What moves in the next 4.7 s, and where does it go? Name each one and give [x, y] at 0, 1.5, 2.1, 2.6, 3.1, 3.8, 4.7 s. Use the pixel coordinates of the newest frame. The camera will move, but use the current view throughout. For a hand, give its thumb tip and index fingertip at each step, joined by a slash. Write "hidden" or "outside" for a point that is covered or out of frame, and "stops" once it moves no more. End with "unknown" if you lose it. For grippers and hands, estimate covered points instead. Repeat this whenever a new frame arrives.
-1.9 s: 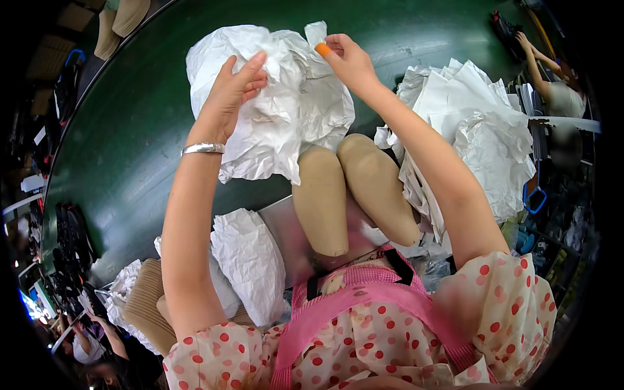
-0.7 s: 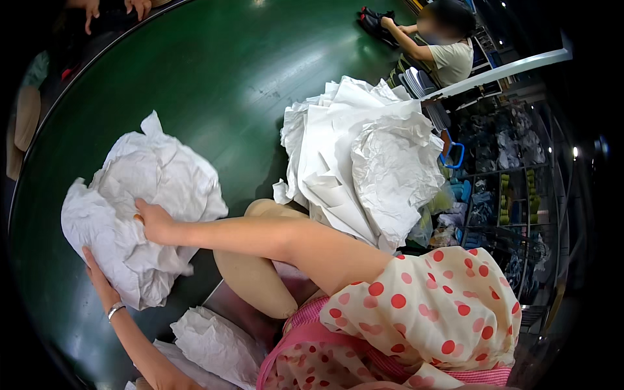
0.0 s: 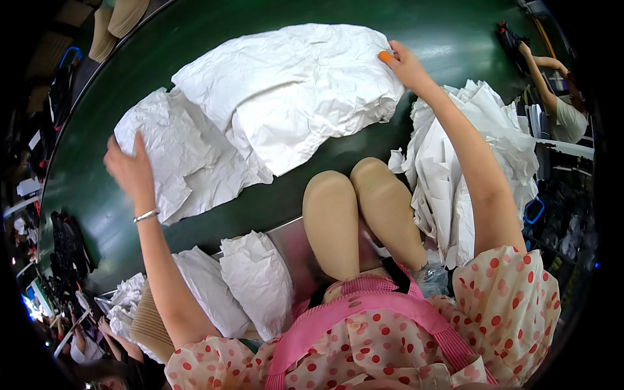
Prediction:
crumpled white paper sheet: [293, 90] [304, 57] [317, 93] [294, 79] [299, 88] [323, 59] [323, 59]
crumpled white paper sheet: [185, 158] [189, 140] [189, 140] [189, 140] [189, 140] [199, 128] [219, 100]
left hand: [147, 127]/[122, 135] [250, 75]/[254, 80] [249, 90]/[246, 91] [296, 75]/[283, 51] [296, 88]/[280, 61] [172, 144]/[166, 134] [232, 136]/[217, 111]
right hand: [379, 55]/[384, 51] [322, 121]/[314, 113] [302, 105]/[295, 77] [302, 97]/[291, 77] [353, 67]/[347, 46] [266, 108]/[277, 92] [257, 105]/[258, 101]

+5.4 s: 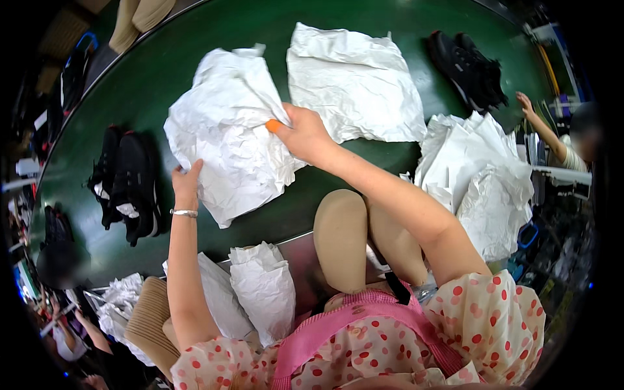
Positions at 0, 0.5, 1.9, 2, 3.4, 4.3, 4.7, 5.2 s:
crumpled white paper sheet: [234, 135] [335, 88] [436, 168] [439, 165] hidden hidden hidden hidden
blue metal box lid: hidden hidden hidden hidden [289, 385] [290, 355] [290, 366] [290, 365]
left hand: [202, 153]/[186, 154] [302, 95]/[276, 83] [365, 330]/[360, 316] [352, 334]/[344, 320] [322, 369]/[319, 368] [309, 350]/[310, 347] [311, 367]/[308, 364] [306, 350]/[305, 351]
right hand: [274, 121]/[276, 109] [432, 120]/[438, 106] [464, 203]/[467, 191] [471, 202]/[473, 191] [302, 347]/[304, 342] [303, 341]/[303, 339] [300, 347]/[300, 346] [296, 346]/[299, 344]

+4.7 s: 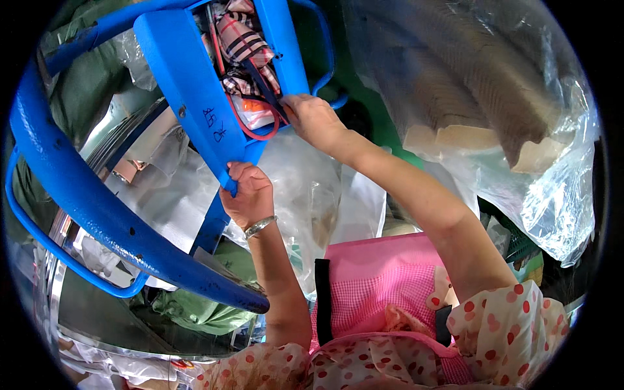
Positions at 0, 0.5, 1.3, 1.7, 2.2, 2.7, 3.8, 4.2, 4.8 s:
plaid handbag with red handles: [244, 49] [246, 53] [248, 56] [256, 53] [249, 52] [248, 51] [251, 53] [248, 31] [260, 20]
small clear bag of orange items: [253, 109] [253, 109] [267, 107] [274, 118] hidden hidden hidden hidden hidden
left hand: [218, 181]/[226, 164] [266, 125]/[249, 116] [266, 110]/[261, 111] [274, 124]/[265, 114] [261, 102]/[256, 96] [252, 103]/[246, 105] [263, 104]/[250, 101] [257, 101]/[245, 94] [242, 59]/[208, 61]
right hand: [289, 110]/[289, 106] [298, 98]/[300, 105] [314, 59]/[321, 74] outside outside/[362, 6] outside/[368, 8] [290, 97]/[288, 87] [238, 83]/[227, 66] [255, 63]/[243, 52]

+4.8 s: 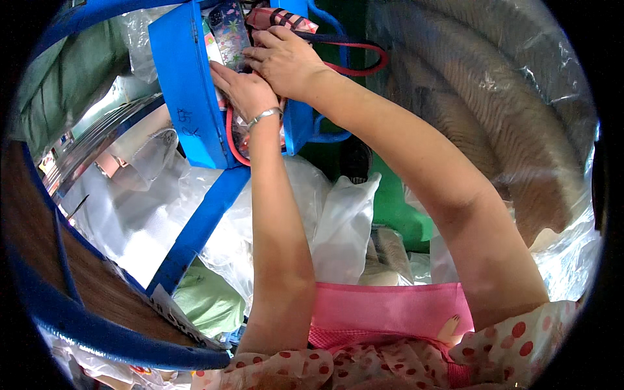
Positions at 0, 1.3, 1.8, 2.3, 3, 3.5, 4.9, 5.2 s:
plaid handbag with red handles: [278, 27] [285, 51] [284, 54] [278, 57] [276, 56] [265, 63] [246, 47] [257, 38]
small clear bag of orange items: hidden [281, 124] [331, 138] [323, 135] hidden hidden hidden hidden
white tissue: hidden hidden hidden [242, 114] [250, 137] [294, 183] [306, 169] [327, 185]
left hand: [249, 68]/[213, 63] [265, 120]/[262, 121] [282, 136]/[277, 115] [272, 116]/[261, 110] [252, 184]/[236, 179] [281, 175]/[274, 163] [270, 125]/[253, 104] [286, 152]/[269, 129]
right hand: [262, 74]/[252, 60] [308, 97]/[315, 92] [313, 112]/[315, 102] [302, 104]/[307, 97] [282, 116]/[299, 103] [250, 150]/[249, 113] [229, 95]/[233, 93] [180, 105]/[177, 96]

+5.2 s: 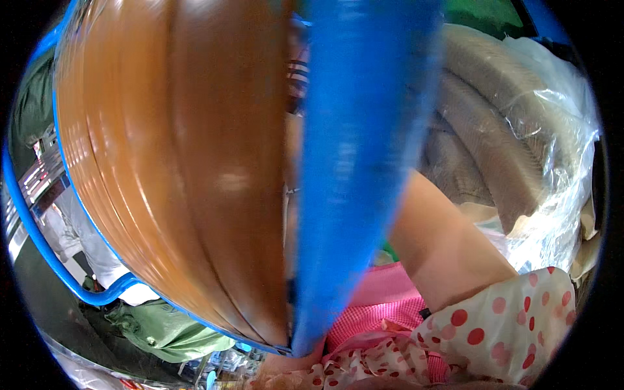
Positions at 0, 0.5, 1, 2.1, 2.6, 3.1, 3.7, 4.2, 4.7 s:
white tissue: [345, 201] [383, 227] outside hidden hidden hidden hidden hidden hidden
left hand: [305, 173]/[293, 150] [378, 229]/[377, 201] outside unknown
right hand: [217, 114]/[213, 105] [277, 161]/[277, 144] outside unknown

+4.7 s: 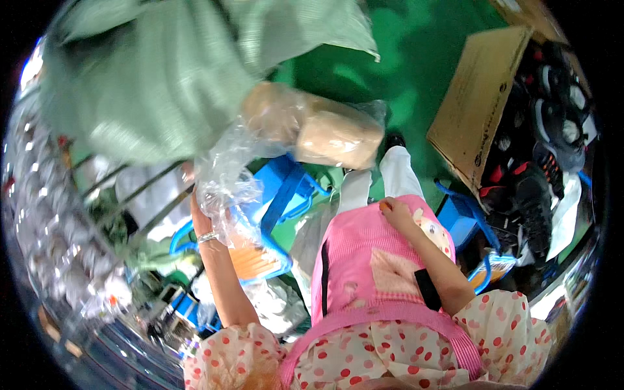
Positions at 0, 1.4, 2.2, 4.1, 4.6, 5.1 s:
small plastic bag of cardboard inserts: [307, 129] [168, 195] hidden hidden hidden hidden
left hand: [194, 183]/[209, 175] [199, 164]/[207, 143] outside unknown
right hand: [380, 206]/[380, 202] [445, 194]/[446, 191] unknown

